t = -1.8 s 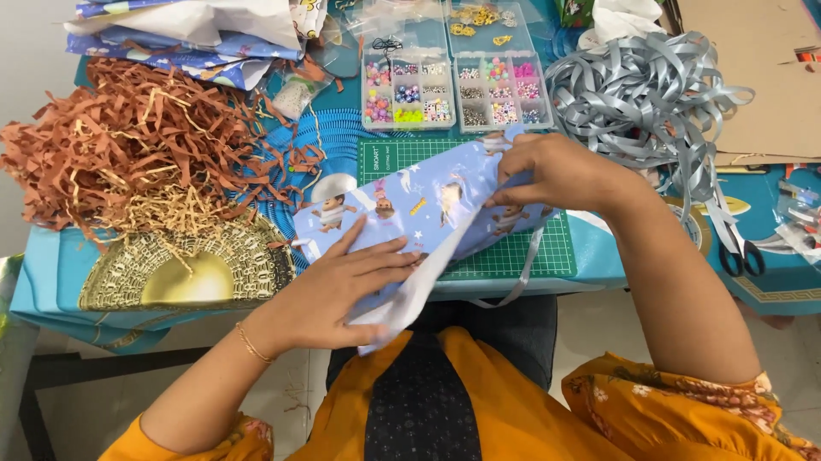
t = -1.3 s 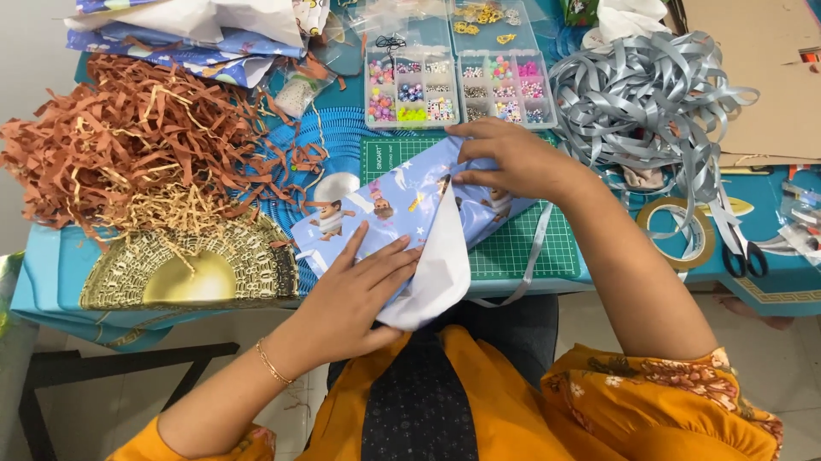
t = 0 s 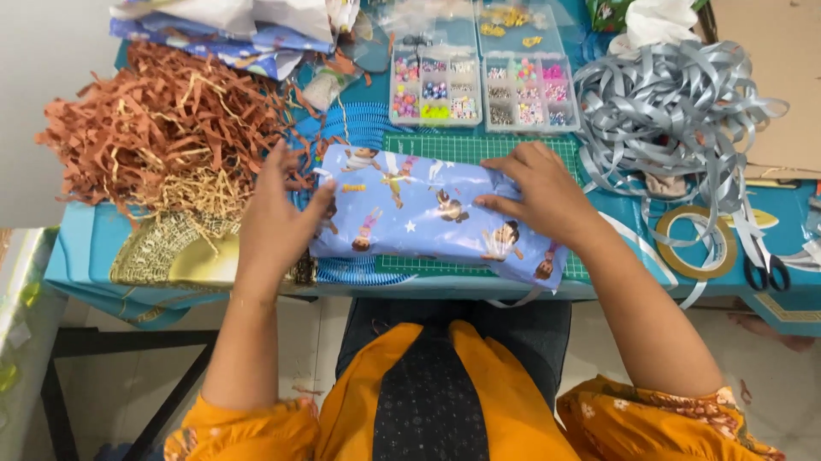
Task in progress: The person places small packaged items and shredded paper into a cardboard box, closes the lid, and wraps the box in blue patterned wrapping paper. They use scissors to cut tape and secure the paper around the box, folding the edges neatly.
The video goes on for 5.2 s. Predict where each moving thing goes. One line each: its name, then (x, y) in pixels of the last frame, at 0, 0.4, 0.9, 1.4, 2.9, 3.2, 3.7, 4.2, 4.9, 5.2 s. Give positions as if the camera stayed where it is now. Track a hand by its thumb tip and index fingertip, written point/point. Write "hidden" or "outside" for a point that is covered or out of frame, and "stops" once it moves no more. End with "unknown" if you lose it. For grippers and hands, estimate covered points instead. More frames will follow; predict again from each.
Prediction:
cardboard box in blue patterned wrapping paper: (436, 211) (433, 213) (439, 214) (444, 214) (468, 210) (459, 213) (481, 215) stops
roll of yellowish clear tape: (695, 242) (695, 242) (695, 242) (695, 242) (805, 257) outside (746, 285) (770, 349) (766, 297) (773, 299)
left hand: (335, 180)/(283, 146) (335, 190)/(320, 165) (446, 200)/(422, 141) (443, 190)/(429, 156) (510, 257)/(490, 199) (502, 257)/(488, 200) (530, 329)/(540, 275) (687, 319)/(713, 278) (799, 372)/(807, 367) outside
right hand: (482, 200)/(488, 166) (480, 201)/(486, 170) (478, 203)/(487, 171) (460, 224)/(463, 185) (786, 287)/(798, 273) outside (777, 341)/(768, 321) (820, 385)/(779, 365) (676, 312)/(670, 298) (682, 272)/(655, 280)

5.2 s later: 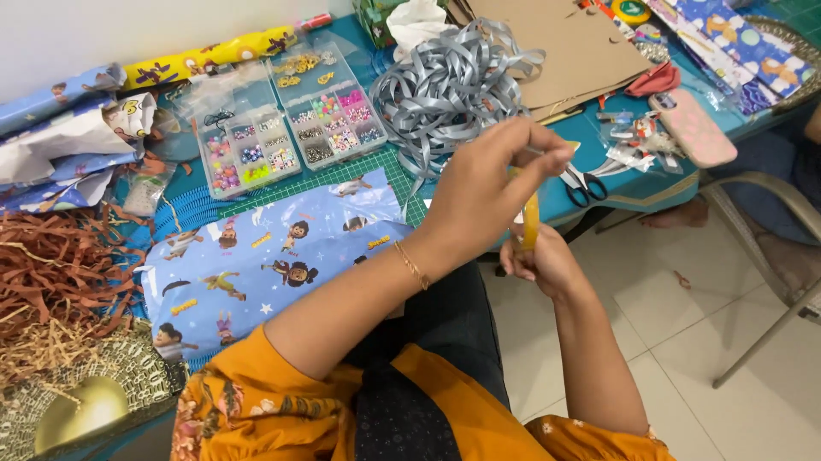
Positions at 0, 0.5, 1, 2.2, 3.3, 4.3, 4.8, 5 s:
roll of yellowish clear tape: (527, 220) (493, 220) (488, 207) (483, 192) (482, 203) (499, 179) (527, 172) (527, 172)
black-handled scissors: (573, 178) (573, 176) (567, 166) (583, 164) (567, 159) stops
left hand: (562, 158)/(561, 150) (562, 111)/(561, 114) (525, 118)/(538, 107) (531, 102)/(536, 81) (500, 166)/(528, 87) (430, 96)/(425, 53) (337, 128)/(364, 106) (222, 221)/(189, 164)
right hand: (508, 218)/(495, 233) (596, 184)/(597, 182) (581, 187)/(590, 188) (611, 185)/(582, 160) (509, 192)/(515, 188) (530, 152)/(514, 180) (386, 132)/(390, 133) (389, 201)/(390, 203)

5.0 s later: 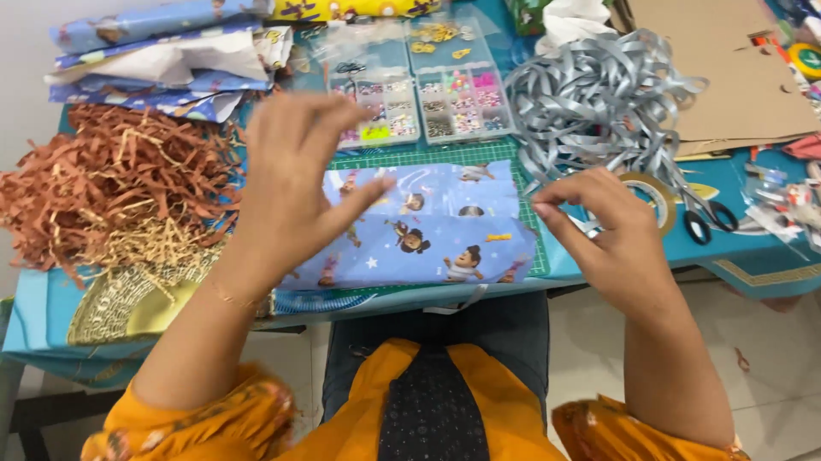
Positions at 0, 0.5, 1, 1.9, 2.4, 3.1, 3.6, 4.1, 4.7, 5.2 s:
cardboard box in blue patterned wrapping paper: (410, 228) (391, 233) (388, 233) (380, 217) (383, 215) (374, 208) (373, 198) (378, 204) stops
left hand: (392, 183)/(372, 116) (377, 282)/(363, 257) (369, 263)/(368, 234) (306, 168)/(357, 241) (329, 241)/(346, 235) (305, 194)/(298, 199) (419, 258)/(401, 200) (410, 262)/(398, 200) (407, 256)/(381, 197) (409, 262)/(381, 201)
right hand: (541, 206)/(538, 209) (437, 253)/(416, 201) (461, 311)/(433, 305) (448, 195)/(438, 133) (434, 195)/(425, 142) (430, 194)/(408, 147) (429, 194)/(413, 138) (407, 163)/(403, 164) (404, 193)/(396, 168) (403, 190)/(402, 176)

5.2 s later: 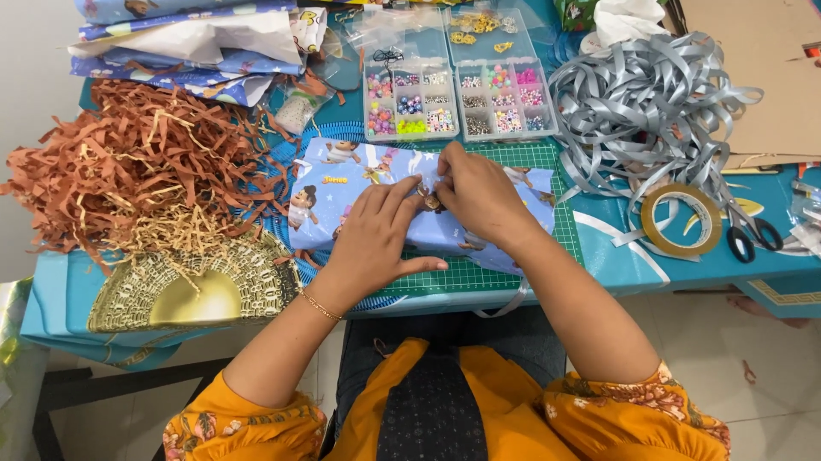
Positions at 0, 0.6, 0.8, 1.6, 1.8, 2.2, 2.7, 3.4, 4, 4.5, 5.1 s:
cardboard box in blue patterned wrapping paper: (421, 205) (420, 203) (419, 205) (417, 205) (418, 204) (384, 151) (481, 278) (466, 291) (482, 259) (493, 287) (497, 219)
left hand: (447, 267)/(420, 202) (452, 263)/(419, 202) (415, 314)/(395, 229) (386, 288)/(427, 284) (405, 279)/(422, 255) (431, 246)/(398, 196) (430, 261)/(430, 217) (437, 291)/(425, 210) (382, 325)/(403, 139) (513, 199)/(520, 195) (658, 456)/(573, 325)
right hand: (442, 191)/(442, 176) (472, 184)/(474, 180) (485, 203)/(493, 148) (439, 263)/(442, 152) (438, 262)/(428, 150) (436, 306)/(525, 197) (566, 275)/(589, 213) (510, 351)/(520, 324) (526, 285)/(516, 263) (522, 293)/(516, 274) (536, 306)/(524, 271)

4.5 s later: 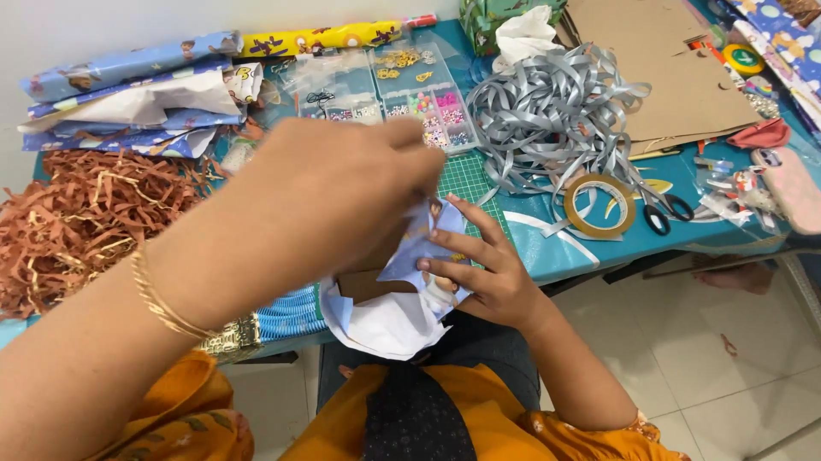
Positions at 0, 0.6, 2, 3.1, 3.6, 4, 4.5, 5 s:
cardboard box in blue patterned wrapping paper: (398, 275) (400, 217) (401, 257) (416, 268) (412, 272) (412, 265) (403, 258) (406, 260)
left hand: (392, 194)/(394, 189) (508, 383)/(426, 285) (384, 313)/(357, 266) (399, 299)/(400, 267) (404, 296)/(408, 272) (399, 297)/(406, 271) (415, 302)/(425, 277) (410, 325)/(393, 263)
right hand: (435, 280)/(425, 263) (445, 288)/(432, 260) (417, 305)/(392, 282) (500, 282)/(489, 256) (426, 207)/(452, 247) (485, 356)/(457, 266) (431, 300)/(442, 277) (426, 302)/(430, 273)

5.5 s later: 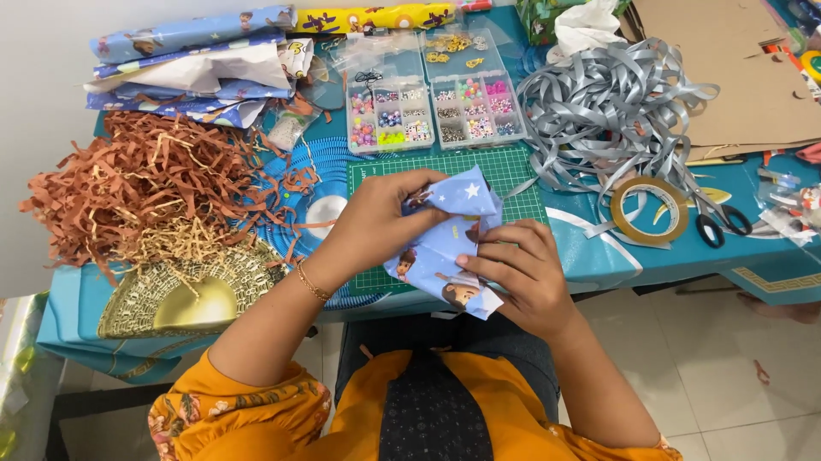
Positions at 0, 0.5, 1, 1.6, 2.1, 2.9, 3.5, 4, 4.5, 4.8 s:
cardboard box in blue patterned wrapping paper: (445, 243) (441, 246) (444, 255) (437, 252) (429, 245) (424, 219) (423, 207) (421, 227) (428, 240) (421, 238)
left hand: (450, 217)/(459, 183) (423, 244)/(441, 183) (451, 242)/(448, 201) (447, 242)/(445, 212) (434, 307)/(429, 283) (434, 275)/(421, 257) (405, 231)/(386, 157) (408, 250)/(395, 190) (414, 252)/(396, 234) (412, 249)/(406, 222)
right hand: (466, 279)/(459, 258) (462, 287)/(467, 265) (509, 229)/(489, 215) (506, 368)/(488, 238) (454, 304)/(451, 283) (465, 268)/(463, 262) (440, 243)/(478, 157) (453, 246)/(482, 181) (445, 251)/(459, 204) (457, 246)/(452, 198)

